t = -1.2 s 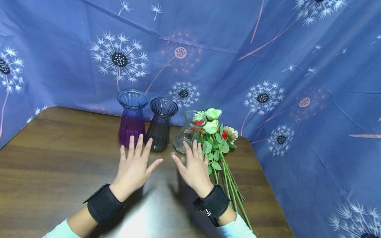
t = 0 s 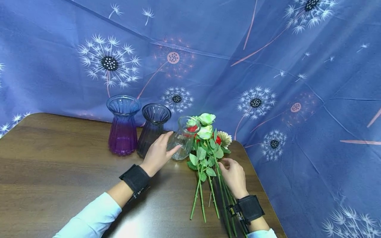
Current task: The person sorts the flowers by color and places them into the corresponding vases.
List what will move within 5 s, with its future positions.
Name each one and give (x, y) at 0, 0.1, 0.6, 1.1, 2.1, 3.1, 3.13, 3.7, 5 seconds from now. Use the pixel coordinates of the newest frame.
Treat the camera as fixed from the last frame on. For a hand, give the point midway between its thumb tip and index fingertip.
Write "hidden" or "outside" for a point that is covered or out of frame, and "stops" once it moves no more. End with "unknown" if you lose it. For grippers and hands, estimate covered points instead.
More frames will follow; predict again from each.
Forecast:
pale green rose: (217, 165) (217, 165) (217, 165) (217, 165) (216, 164) (222, 154) (223, 152) (234, 123) (237, 58)
left hand: (179, 139) (182, 137) (184, 132) (184, 132) stops
right hand: (224, 163) (225, 164) (223, 165) (221, 166) (220, 166) (227, 157) (227, 155) (238, 124) (239, 59)

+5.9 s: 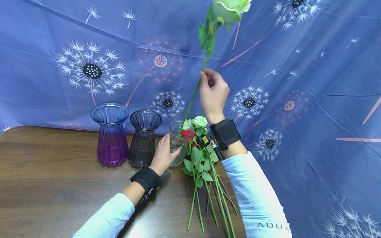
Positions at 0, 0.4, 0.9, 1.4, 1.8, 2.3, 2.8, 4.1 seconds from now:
pale green rose: (203, 69) (198, 78) (190, 89) (186, 96) (183, 102) (181, 105) (174, 107) (174, 107)
right hand: (205, 70) (199, 80) (191, 91) (187, 98) (185, 103) (182, 107) (182, 108) (215, 134)

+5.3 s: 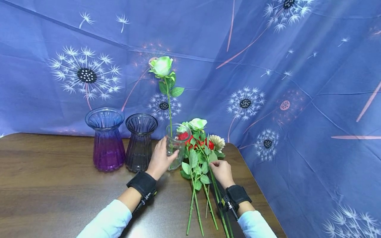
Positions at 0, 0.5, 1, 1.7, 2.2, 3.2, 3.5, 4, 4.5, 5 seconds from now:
pale green rose: (209, 162) (208, 162) (209, 161) (213, 157) (221, 142) (223, 90) (227, 70) (230, 52) (222, 54) (213, 62)
right hand: (214, 166) (212, 164) (213, 163) (217, 159) (224, 143) (225, 91) (229, 70) (231, 49) (223, 53) (214, 61)

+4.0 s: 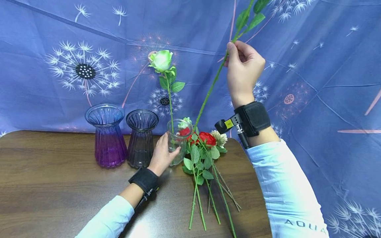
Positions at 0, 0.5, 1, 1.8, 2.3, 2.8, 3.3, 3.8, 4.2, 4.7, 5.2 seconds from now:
pale green rose: (232, 44) (223, 46) (214, 55) (202, 70) (196, 80) (192, 86) (188, 94) (186, 97) (184, 98) (175, 98) (175, 98)
right hand: (233, 41) (225, 45) (215, 54) (204, 69) (198, 80) (193, 87) (189, 94) (187, 98) (186, 98) (189, 102) (202, 114)

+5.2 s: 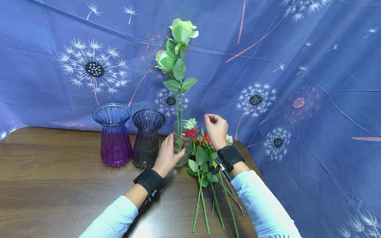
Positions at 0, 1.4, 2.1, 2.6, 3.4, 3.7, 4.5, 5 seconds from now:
pale green rose: (216, 161) (216, 161) (213, 159) (217, 156) (232, 135) (238, 122) (251, 77) (255, 55)
right hand: (209, 115) (219, 160) (218, 161) (221, 157) (235, 135) (241, 122) (252, 75) (256, 53)

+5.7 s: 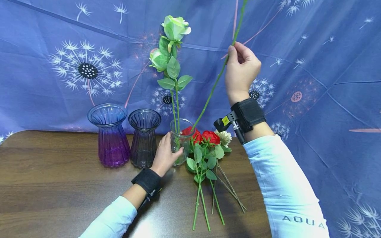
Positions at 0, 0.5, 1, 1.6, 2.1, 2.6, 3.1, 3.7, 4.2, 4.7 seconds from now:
pale green rose: (233, 44) (221, 56) (214, 68) (205, 83) (198, 93) (195, 100) (193, 101) (194, 104) stops
right hand: (236, 43) (225, 54) (217, 67) (208, 82) (201, 91) (198, 99) (195, 100) (196, 103) (200, 108) (207, 117)

